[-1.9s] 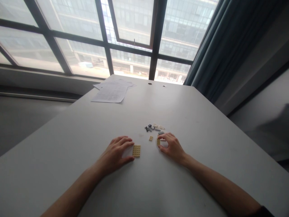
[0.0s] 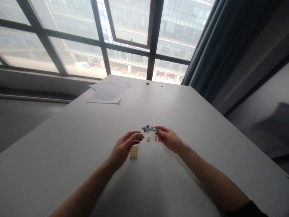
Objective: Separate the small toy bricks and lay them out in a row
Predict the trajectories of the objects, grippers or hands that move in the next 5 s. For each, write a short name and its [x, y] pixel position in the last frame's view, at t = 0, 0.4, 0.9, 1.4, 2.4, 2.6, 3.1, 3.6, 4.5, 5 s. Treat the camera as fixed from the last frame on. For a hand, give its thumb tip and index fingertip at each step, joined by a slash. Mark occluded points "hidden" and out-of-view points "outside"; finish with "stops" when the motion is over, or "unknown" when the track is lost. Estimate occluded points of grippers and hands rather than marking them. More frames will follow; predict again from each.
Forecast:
tan rectangular brick: [139, 137] [146, 152] [146, 153] [145, 143] [146, 153] [146, 152] [146, 152] [146, 152] [145, 153] [158, 135]
long gray brick: [157, 131] [151, 150] [151, 150] [153, 144] [149, 152] [149, 152] [149, 151] [148, 152] [148, 152] [158, 138]
left hand: [136, 135]/[140, 133] [146, 154]/[148, 152] [146, 156]/[147, 149] [144, 146]/[144, 142] [145, 156]/[148, 149] [145, 156]/[147, 150] [146, 156]/[147, 150] [146, 155]/[147, 150] [134, 139]/[132, 136] [132, 138]/[131, 137]
right hand: [158, 131]/[156, 129] [155, 149]/[150, 151] [153, 155]/[151, 147] [155, 148]/[154, 142] [152, 157]/[147, 146] [152, 156]/[148, 147] [152, 156]/[148, 148] [149, 157]/[148, 148] [146, 160]/[146, 149] [163, 132]/[155, 137]

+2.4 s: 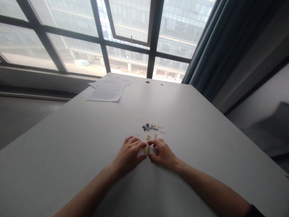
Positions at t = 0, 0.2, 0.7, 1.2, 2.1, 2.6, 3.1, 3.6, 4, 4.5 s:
tan rectangular brick: [146, 151] [146, 151] [145, 151] [145, 151] [145, 151] [158, 133] [145, 148] stops
long gray brick: [149, 151] [149, 151] [149, 150] [148, 151] [148, 151] [158, 137] [148, 147] stops
left hand: [145, 154]/[147, 148] [145, 155]/[147, 148] [145, 154]/[146, 148] [145, 154]/[146, 149] [133, 137]/[131, 135] [132, 137]/[130, 135] [136, 152]/[135, 142] [135, 149]/[135, 141] [132, 141]/[133, 139] [132, 141]/[133, 139]
right hand: [152, 155]/[147, 144] [152, 155]/[147, 146] [151, 155]/[148, 147] [149, 155]/[148, 147] [146, 158]/[145, 147] [162, 131]/[155, 136] [146, 153]/[147, 145] [146, 150]/[148, 140] [162, 136]/[159, 131] [161, 133]/[160, 131]

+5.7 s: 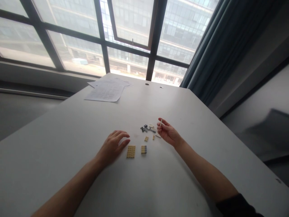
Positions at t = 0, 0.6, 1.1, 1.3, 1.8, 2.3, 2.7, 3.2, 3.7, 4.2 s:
long gray brick: [153, 131] [153, 131] [153, 131] [153, 131] [151, 132] [151, 132] [152, 131] [153, 145] [149, 149] [149, 149]
flat cream brick: [161, 124] [159, 134] [161, 126] hidden hidden hidden hidden [161, 126] stops
right hand: [161, 125]/[160, 120] [159, 139]/[157, 131] [159, 130]/[158, 124] [156, 130]/[155, 127] [151, 133]/[153, 134] [155, 137]/[150, 133] [154, 132]/[151, 129] [154, 148]/[152, 142] [146, 156]/[146, 144] [142, 155]/[142, 146]

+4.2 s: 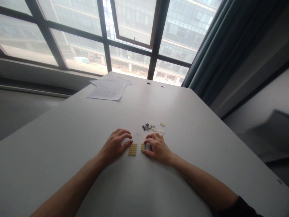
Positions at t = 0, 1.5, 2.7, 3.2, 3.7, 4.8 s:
long gray brick: [147, 128] [147, 128] [147, 128] [148, 127] [156, 126] [152, 145]
left hand: [132, 141]/[132, 140] [134, 156]/[135, 140] [134, 154]/[134, 141] [134, 154]/[135, 141] [134, 154]/[135, 141] [148, 167]/[151, 149]
right hand: [144, 153]/[144, 144] [150, 151]/[150, 142] [153, 128]/[148, 126] [148, 130]/[145, 127] [157, 125]/[150, 126] [152, 150]/[152, 144]

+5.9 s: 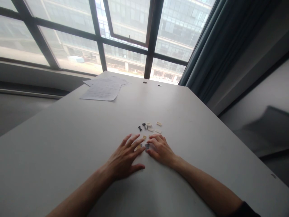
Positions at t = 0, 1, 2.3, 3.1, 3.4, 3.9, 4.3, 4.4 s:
long white brick: [151, 130] [150, 131] [140, 142] [152, 147] stops
left hand: [143, 165]/[146, 148] [130, 141]/[129, 136] [138, 144]/[137, 142] [146, 164]/[148, 147] [145, 165]/[148, 148] [145, 165]/[148, 148] [136, 145]/[136, 133] [131, 140]/[130, 130]
right hand: [148, 150]/[147, 143] [151, 131]/[150, 131] [138, 146]/[138, 140] [152, 150]/[151, 143] [151, 152]/[150, 143] stops

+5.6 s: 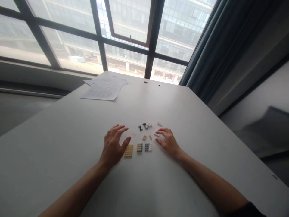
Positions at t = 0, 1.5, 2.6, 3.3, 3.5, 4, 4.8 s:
small square tan brick: [144, 137] [139, 143] [140, 145] [131, 135] stops
left hand: [129, 137]/[128, 130] [136, 144]/[139, 140] [137, 145]/[140, 142] [130, 137]/[129, 134] stops
right hand: [156, 139]/[155, 133] [141, 141]/[136, 143] [138, 148]/[140, 141] [160, 124]/[159, 121] [160, 124]/[159, 123] [161, 123]/[159, 122] [166, 123]/[162, 122]

